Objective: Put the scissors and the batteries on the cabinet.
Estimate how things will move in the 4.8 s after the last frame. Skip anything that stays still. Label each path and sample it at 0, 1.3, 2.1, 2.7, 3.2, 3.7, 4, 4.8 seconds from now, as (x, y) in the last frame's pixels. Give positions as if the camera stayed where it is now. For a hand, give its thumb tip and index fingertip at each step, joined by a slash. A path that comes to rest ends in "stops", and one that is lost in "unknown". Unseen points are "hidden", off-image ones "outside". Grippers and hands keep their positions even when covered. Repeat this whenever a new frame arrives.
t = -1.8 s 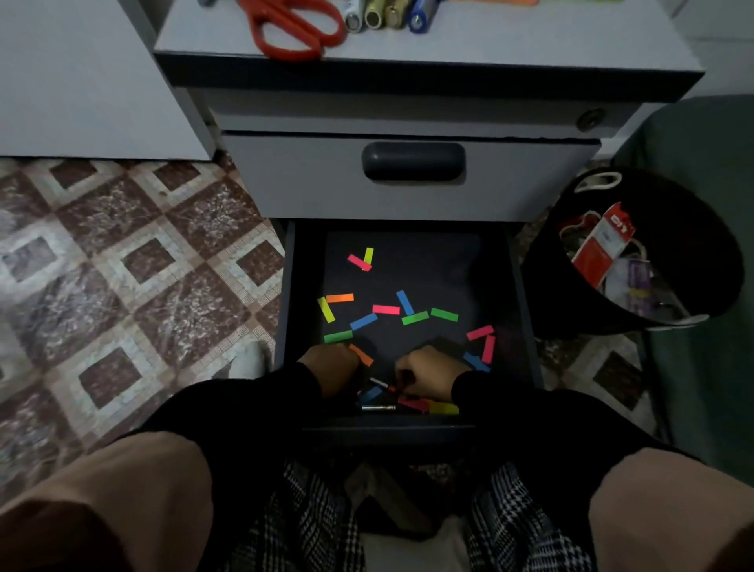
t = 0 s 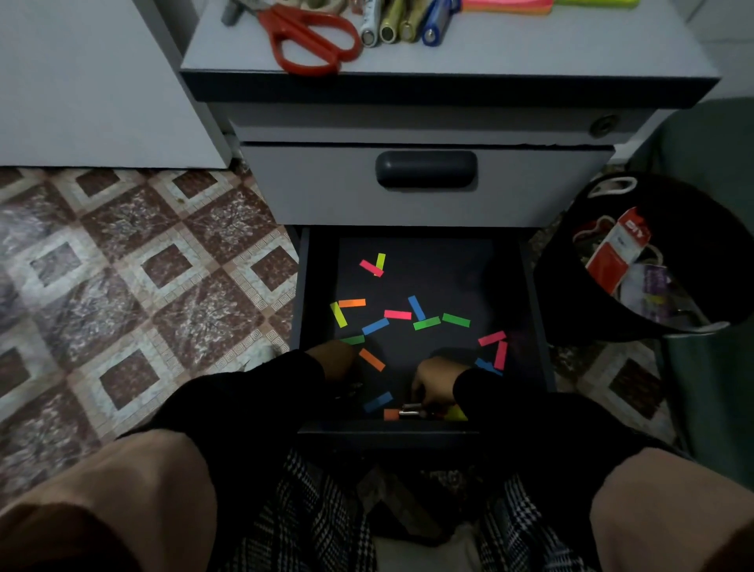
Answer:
orange and black batteries: hidden (362, 114) (367, 8) (361, 28) stops
gold and orange batteries: (412, 410) (465, 119) outside (433, 24) (441, 30) (446, 25) stops
left hand: (361, 362)/(361, 358) (362, 132)/(354, 128) (365, 0)/(351, 9) outside outside outside outside (344, 25)/(344, 33)
right hand: (419, 404)/(414, 403) (469, 143)/(467, 130) outside/(436, 3) (465, 12)/outside (454, 42)/outside (477, 57)/outside (476, 57)/outside (484, 58)/outside

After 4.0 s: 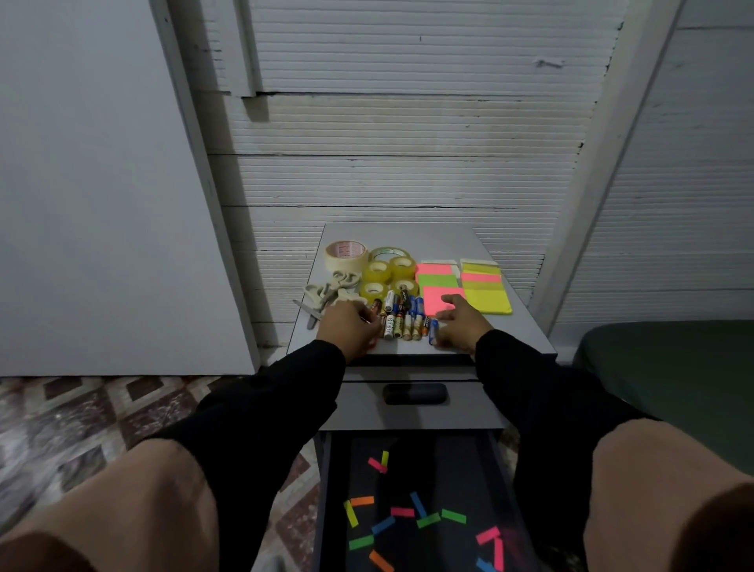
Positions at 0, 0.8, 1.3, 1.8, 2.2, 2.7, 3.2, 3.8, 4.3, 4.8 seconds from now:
bunch of pink, orange and yellow paper strips: hidden hidden hidden outside outside outside (435, 570) outside stops
left hand: (379, 322)/(375, 325) (370, 335)/(370, 337) (376, 346)/(370, 351) (371, 468)/(364, 464) (378, 566)/(366, 562) outside (373, 533)/(376, 502) (370, 493)/(378, 459) (374, 528)/(385, 484) (374, 557)/(373, 507)
right hand: (435, 343)/(440, 300) (440, 338)/(446, 294) (450, 348)/(455, 306) (471, 465)/(469, 453) (479, 563)/(474, 548) outside (453, 530)/(452, 522) (452, 527)/(444, 502) (456, 556)/(459, 544) (440, 564)/(448, 521)

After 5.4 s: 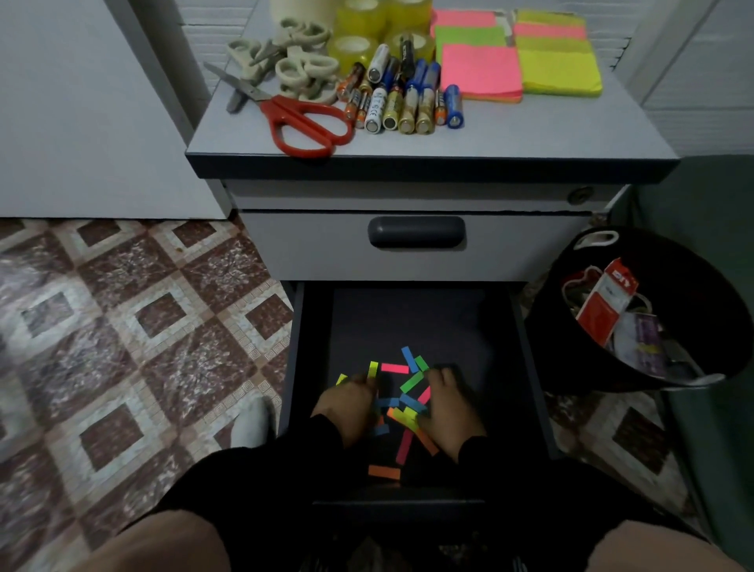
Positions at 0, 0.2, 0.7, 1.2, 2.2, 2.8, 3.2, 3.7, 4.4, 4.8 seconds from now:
bunch of orange, yellow and blue paper strips: (377, 407) (372, 410) (382, 414) (388, 398) (405, 355) (521, 114) (520, 83) (510, 116) stops
bunch of pink, orange and yellow paper strips: (411, 416) (417, 418) (405, 412) (416, 394) (448, 342) (565, 126) (558, 111) (559, 123) stops
left hand: (377, 411)/(377, 375) (384, 433)/(364, 364) (367, 415)/(379, 377) (387, 415)/(390, 400) (409, 365)/(402, 358) (516, 140)/(511, 120) (514, 78)/(509, 82) (508, 86)/(519, 65) (464, 258)/(461, 226) (385, 396)/(390, 365)
right hand: (416, 409)/(420, 365) (417, 405)/(453, 358) (405, 429)/(395, 382) (407, 423)/(396, 406) (456, 362)/(460, 345) (564, 155)/(582, 121) (570, 108)/(562, 81) (589, 114)/(597, 53) (559, 222)/(534, 202) (482, 375)/(470, 352)

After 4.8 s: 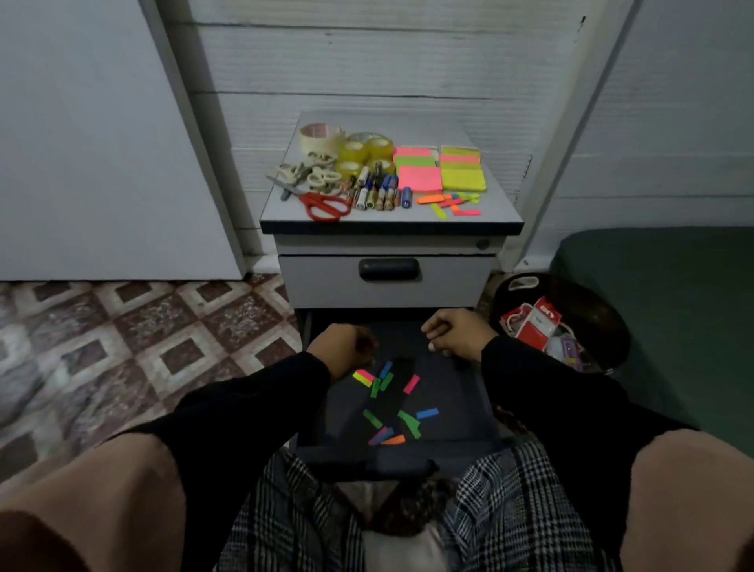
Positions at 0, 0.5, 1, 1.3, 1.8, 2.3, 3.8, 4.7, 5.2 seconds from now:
bunch of pink, green, blue and orange paper strips: (383, 433) (383, 433) (386, 430) (386, 428) (379, 420) (373, 412) (378, 425) (395, 440) (393, 411)
bunch of green, blue and pink paper strips: (415, 420) (415, 420) (410, 417) (402, 417) (399, 417) (405, 409) (403, 418) (419, 409) (418, 396)
left hand: (370, 360)/(373, 345) (370, 409)/(364, 398) (385, 427)/(378, 386) (385, 417)/(385, 404) (379, 409)/(385, 409) (355, 398)/(357, 394) (366, 409)/(368, 404) (396, 424)/(393, 426) (381, 405)/(381, 401)
right hand: (431, 348)/(424, 335) (426, 403)/(429, 393) (407, 429)/(420, 386) (413, 410)/(408, 393) (413, 412)/(405, 406) (411, 394)/(407, 391) (407, 413)/(405, 399) (422, 404)/(427, 399) (421, 402)/(423, 391)

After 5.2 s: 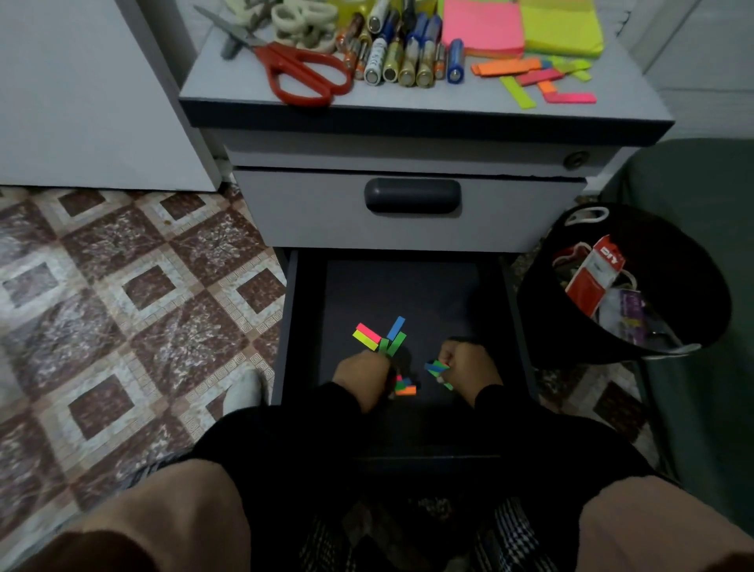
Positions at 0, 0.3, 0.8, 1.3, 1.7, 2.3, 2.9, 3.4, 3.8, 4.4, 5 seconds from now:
bunch of pink, green, blue and orange paper strips: (404, 386) (398, 332) (447, 201) (524, 58) (521, 63) (506, 72) stops
bunch of green, blue and pink paper strips: (438, 372) (441, 333) (506, 210) (577, 55) (567, 60) (567, 75) stops
pink and yellow paper strips: (366, 336) (366, 336) (366, 336) (366, 336) (366, 336) (366, 336) (366, 336) (366, 336) (367, 338) (355, 349) hidden
green and blue paper strips: (394, 339) (394, 339) (394, 339) (394, 339) (394, 339) (394, 339) (394, 339) (394, 339) (391, 347) (388, 356) (391, 363)
left hand: (389, 379)/(389, 371) (386, 333)/(386, 321) (431, 212)/(421, 201) (509, 79)/(497, 60) (502, 58)/(503, 27) (525, 59)/(507, 2) (388, 291)/(379, 273) (346, 330)/(358, 321) (359, 343)/(377, 323) (344, 335)/(349, 324) (349, 332)/(345, 325)
right hand: (440, 377)/(446, 369) (437, 347)/(447, 334) (487, 225)/(514, 212) (559, 59)/(567, 50) (557, 59)/(582, 46) (580, 61)/(594, 42) (455, 258)/(454, 256) (412, 338)/(399, 327) (407, 344)/(391, 319) (403, 352)/(391, 347) (399, 353)/(395, 348)

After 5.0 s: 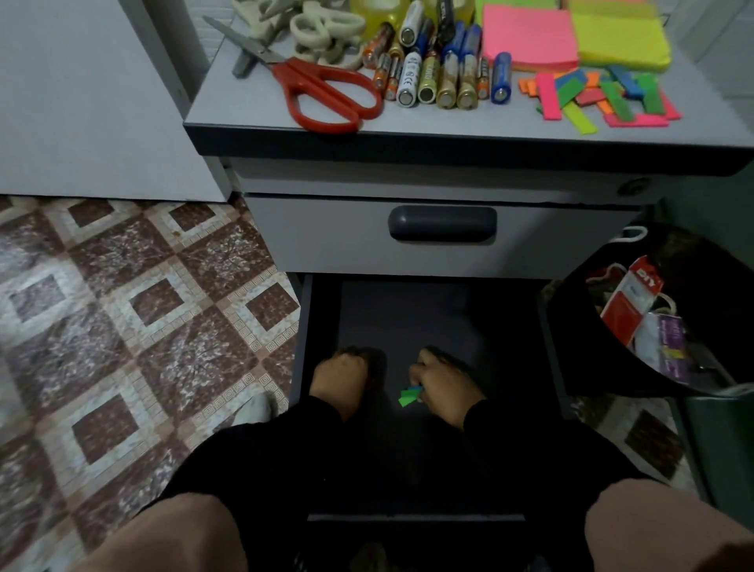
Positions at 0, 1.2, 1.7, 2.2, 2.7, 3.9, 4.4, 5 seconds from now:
pink and yellow paper strips: hidden (453, 305) (597, 69) (579, 89) (568, 91) stops
green and blue paper strips: (410, 396) (520, 307) (664, 101) (629, 94) stops
left hand: (366, 363)/(361, 353) (449, 294)/(449, 290) (575, 67)/(567, 75) (573, 71)/(569, 60) (577, 63)/(575, 27) (342, 519)/(346, 457) (329, 535)/(327, 482) (325, 488)/(317, 463)
right hand: (420, 386)/(415, 379) (547, 306)/(530, 297) (684, 121)/(717, 88) (670, 97)/(657, 85) (699, 92)/(679, 66) (511, 515)/(498, 466) (533, 537)/(517, 489) (525, 510)/(510, 473)

